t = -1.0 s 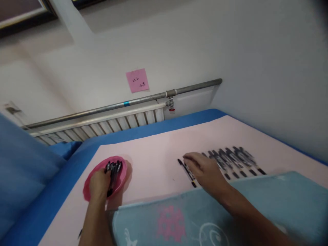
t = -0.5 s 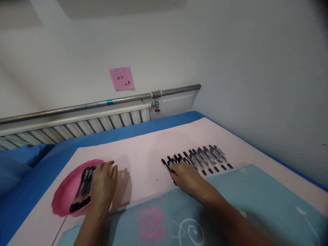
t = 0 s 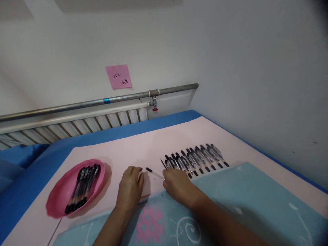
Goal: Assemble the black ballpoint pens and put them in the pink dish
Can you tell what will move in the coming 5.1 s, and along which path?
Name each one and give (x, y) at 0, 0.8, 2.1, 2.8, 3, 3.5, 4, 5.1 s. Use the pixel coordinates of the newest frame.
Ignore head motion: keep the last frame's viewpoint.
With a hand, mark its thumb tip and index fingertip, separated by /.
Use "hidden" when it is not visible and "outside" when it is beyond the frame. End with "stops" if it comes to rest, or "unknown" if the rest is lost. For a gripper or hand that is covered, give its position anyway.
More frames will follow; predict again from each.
black ballpoint pen with clear barrel: (158, 176) (175, 141) (172, 159) (166, 166) (167, 166) (166, 167) (176, 149) (169, 158)
thin black ink refill: (164, 165) hidden (151, 152) (141, 153) (141, 153) (148, 152) hidden hidden
left hand: (142, 172)/(143, 169) (163, 164)/(166, 165) (150, 152)/(152, 152) (140, 153)/(139, 149) (141, 153)/(140, 149) (149, 153)/(146, 150) (172, 173)/(177, 172) (150, 155)/(148, 153)
right hand: (168, 180)/(166, 181) (177, 149)/(176, 150) (181, 164)/(178, 164) (179, 170)/(178, 171) (179, 170)/(178, 172) (177, 171)/(176, 172) (183, 154)/(179, 154) (182, 160)/(176, 162)

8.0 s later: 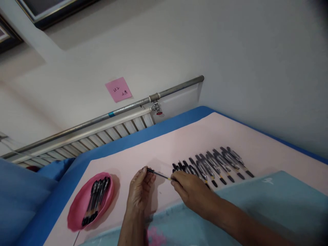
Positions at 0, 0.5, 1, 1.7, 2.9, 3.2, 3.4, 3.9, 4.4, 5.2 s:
black ballpoint pen with clear barrel: (163, 176) (162, 177) (166, 179) (167, 176) (178, 156) (177, 159) (173, 165) (167, 178) (166, 176) (91, 189)
clear pen cap with black clip: hidden hidden hidden hidden (174, 175) (164, 178) (152, 171) (145, 169) (154, 169) (93, 176)
left hand: (147, 169)/(146, 169) (146, 169)/(146, 169) (153, 170)/(152, 170) (152, 170)/(151, 170) (176, 181)/(179, 180) (163, 180)/(162, 178) (154, 176)/(154, 176) (146, 171)/(145, 170) (155, 171)/(154, 171) (96, 182)/(97, 182)
right hand: (174, 180)/(174, 186) (172, 183)/(171, 184) (174, 184)/(172, 187) (175, 179)/(175, 184) (185, 160)/(184, 163) (185, 163)/(182, 166) (182, 168)/(180, 171) (176, 178)/(175, 184) (175, 179)/(175, 186) (173, 176)/(171, 180)

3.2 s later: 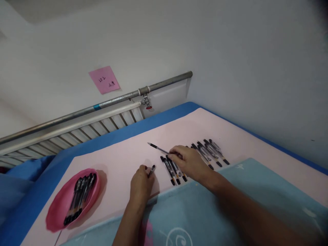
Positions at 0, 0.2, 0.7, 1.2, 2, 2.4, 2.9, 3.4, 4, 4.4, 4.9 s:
black ballpoint pen with clear barrel: (164, 151) (160, 157) (154, 169) (153, 167) (73, 187) hidden hidden hidden hidden hidden hidden
clear pen cap with black clip: (152, 170) (140, 164) (133, 162) (142, 161) (75, 173) hidden hidden hidden hidden hidden hidden
black ballpoint pen with clear barrel: (168, 171) (168, 171) (168, 171) (168, 171) (168, 171) (168, 171) (168, 170) (167, 161) (174, 150) (162, 170) (162, 174)
thin black ink refill: hidden hidden hidden hidden hidden hidden hidden hidden (159, 171) (139, 161) (134, 160)
left hand: (151, 172)/(150, 170) (142, 168)/(142, 168) (134, 164)/(133, 163) (143, 164)/(142, 163) (79, 179)/(80, 178) (97, 174)/(98, 178) (170, 172)/(167, 172) (167, 166)/(164, 167) (157, 175)/(156, 180) (141, 162)/(141, 163) (135, 160)/(134, 160)
right hand: (171, 154)/(169, 157) (168, 159)/(166, 162) (163, 169)/(162, 175) (162, 170)/(162, 176) (160, 167)/(157, 171) (168, 158)/(164, 160) (179, 149)/(174, 150) (170, 159)/(170, 162) (175, 152)/(175, 157) (169, 172)/(167, 176) (170, 176)/(170, 180)

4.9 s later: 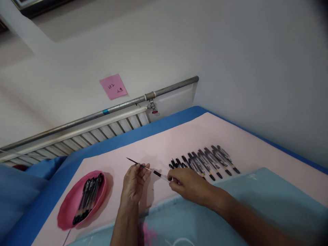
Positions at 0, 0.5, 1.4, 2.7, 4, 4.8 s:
black ballpoint pen with clear barrel: (167, 180) (167, 177) (176, 159) (166, 178) (162, 175) (162, 171)
thin black ink refill: (139, 165) (149, 165) hidden hidden hidden hidden
left hand: (140, 164)/(140, 165) (151, 166)/(150, 167) (177, 183)/(181, 186) (147, 165)/(147, 163) (147, 164)/(147, 163) (145, 165)/(144, 164)
right hand: (175, 183)/(175, 187) (173, 180)/(172, 184) (179, 162)/(175, 163) (174, 182)/(174, 186) (167, 180)/(165, 174) (168, 178)/(165, 173)

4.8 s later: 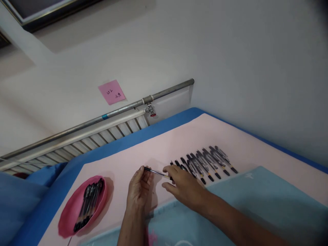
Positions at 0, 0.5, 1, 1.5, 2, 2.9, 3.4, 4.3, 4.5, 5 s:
black ballpoint pen with clear barrel: (160, 174) (161, 173) (163, 173) (166, 175) (177, 157) (162, 177) (162, 176) (163, 173) (162, 174) (150, 177)
clear pen cap with black clip: hidden hidden hidden hidden (171, 171) (146, 164) (145, 163) (152, 168) (151, 168) (137, 170)
left hand: (144, 168)/(143, 167) (145, 167)/(145, 167) (150, 168)/(149, 168) (153, 168)/(152, 168) (173, 174)/(175, 173) (144, 169)/(144, 164) (144, 167)/(143, 164) (157, 169)/(155, 169) (155, 169)/(153, 169) (140, 167)/(138, 168)
right hand: (167, 180)/(164, 175) (167, 177)/(167, 179) (168, 175)/(168, 179) (168, 178)/(168, 178) (179, 157)/(178, 161) (167, 179)/(168, 184) (167, 178)/(167, 183) (167, 178)/(168, 180) (166, 179)/(166, 179) (163, 177)/(164, 184)

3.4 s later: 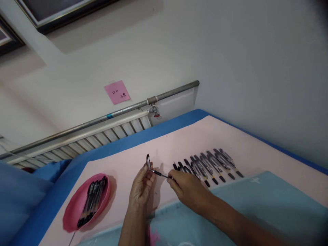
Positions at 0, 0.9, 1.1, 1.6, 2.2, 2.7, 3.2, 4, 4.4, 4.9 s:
black ballpoint pen with clear barrel: (166, 176) (167, 174) (165, 174) (154, 177) (128, 177) hidden hidden hidden hidden hidden
clear pen cap with black clip: (149, 163) (156, 169) (155, 168) (142, 169) (118, 167) hidden hidden hidden hidden hidden
black ballpoint pen with clear barrel: (181, 180) (181, 180) (181, 180) (181, 180) (181, 180) (181, 180) (181, 179) (189, 154) (183, 160) (175, 180)
thin black ink refill: hidden hidden hidden hidden hidden hidden hidden (176, 173) (159, 169) (150, 163)
left hand: (147, 167)/(147, 164) (160, 169)/(158, 169) (158, 169)/(157, 169) (143, 167)/(142, 168) (124, 171)/(126, 170) (106, 179)/(105, 184) (183, 183)/(177, 181) (178, 178)/(174, 180) (162, 173)/(162, 178) (153, 164)/(152, 166)
right hand: (171, 178)/(171, 184) (171, 179)/(171, 181) (170, 180)/(169, 180) (167, 178)/(168, 185) (165, 182)/(163, 180) (178, 163)/(176, 165) (194, 151)/(190, 152) (186, 156)/(189, 162) (183, 163)/(185, 169) (176, 183)/(180, 189)

